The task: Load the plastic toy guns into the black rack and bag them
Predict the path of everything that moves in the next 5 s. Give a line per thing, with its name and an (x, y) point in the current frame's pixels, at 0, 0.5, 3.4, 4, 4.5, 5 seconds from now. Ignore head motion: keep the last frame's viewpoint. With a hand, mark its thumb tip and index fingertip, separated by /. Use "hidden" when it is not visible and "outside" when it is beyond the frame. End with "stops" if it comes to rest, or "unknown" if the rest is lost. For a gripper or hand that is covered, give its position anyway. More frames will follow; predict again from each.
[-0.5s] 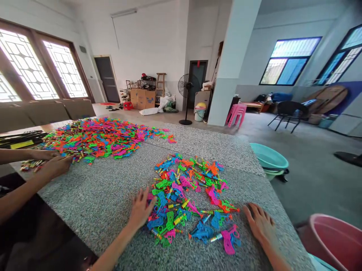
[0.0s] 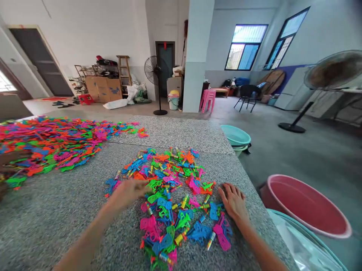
pile of colorful toy guns: (170, 207) (173, 199) (172, 191) (182, 187) stops
left hand: (148, 173)/(146, 173) (164, 163)/(161, 159) (150, 196)/(137, 187) unknown
right hand: (221, 189)/(222, 185) (219, 189)/(221, 185) (207, 210)/(218, 202) outside outside outside

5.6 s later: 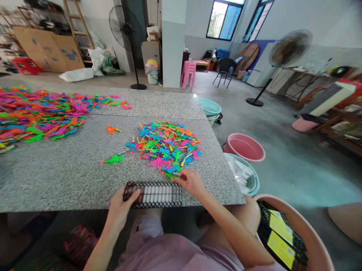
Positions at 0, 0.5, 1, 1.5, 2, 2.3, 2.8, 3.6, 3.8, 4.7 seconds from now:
black plastic rack: (154, 194) (145, 192) (181, 189) (182, 185) (182, 185) (182, 185) (180, 186) (181, 186) (181, 188) (183, 189)
blue and pink toy guns: hidden (192, 158) (201, 163) (194, 186) (171, 190) (169, 190) (157, 190) (157, 190) (158, 188) (159, 188)
green and pink toy guns: hidden hidden hidden hidden hidden hidden (189, 157) (184, 177) (188, 174) (170, 219)
left hand: (142, 188)/(139, 186) (163, 202)/(161, 185) (198, 194)/(192, 180) (187, 219)/(185, 201) (190, 225)/(187, 208) (173, 222)/(179, 212) (164, 196)/(163, 195) (164, 197)/(162, 197) (163, 200)/(158, 195) (170, 228)/(171, 228)
right hand: (173, 183)/(177, 182) (190, 168)/(190, 171) (191, 171)/(194, 169) (179, 194)/(181, 195) (170, 202)/(170, 198) (187, 174)/(184, 167) (189, 162)/(187, 164) (174, 184)/(173, 183) (179, 182)/(176, 183) (168, 223)/(175, 228)

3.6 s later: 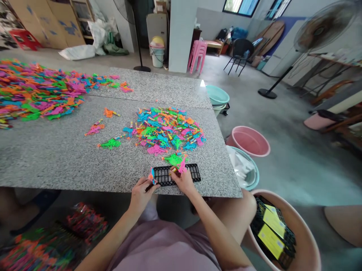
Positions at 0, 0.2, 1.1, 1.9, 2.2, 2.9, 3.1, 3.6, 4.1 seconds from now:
green and pink toy guns: (181, 166) (185, 164) (162, 206) (165, 200) (166, 198) (172, 202) (178, 199) (181, 200) (182, 199)
left hand: (159, 184)/(157, 183) (157, 187)/(153, 182) (162, 214)/(163, 214) unknown
right hand: (170, 172)/(169, 171) (174, 171)/(171, 172) (160, 210)/(166, 215) unknown

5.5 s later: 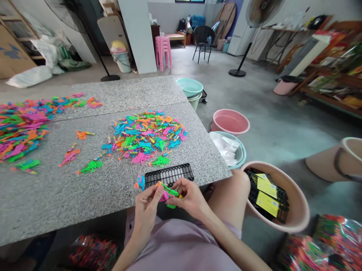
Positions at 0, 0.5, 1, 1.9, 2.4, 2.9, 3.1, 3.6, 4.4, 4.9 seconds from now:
green and pink toy guns: (169, 195) (170, 189) (171, 189) (171, 192) (170, 190) (164, 189) (167, 190) (160, 172) (152, 172) (148, 175)
left hand: (164, 188)/(165, 195) (170, 188)/(169, 188) (170, 188)/(169, 188) (170, 190)/(172, 191) (170, 189)/(172, 188) (168, 190)/(168, 193) (171, 187)/(170, 191) (148, 197)/(139, 189) (153, 193)/(152, 190) (153, 193)/(152, 192)
right hand: (164, 201)/(172, 193) (170, 195)/(175, 189) (176, 196)/(172, 192) (175, 199)/(170, 197) (174, 198)/(170, 194) (170, 198)/(166, 195) (171, 199)/(170, 191) (158, 180)/(156, 178) (152, 174)/(149, 171) (151, 176)/(147, 172)

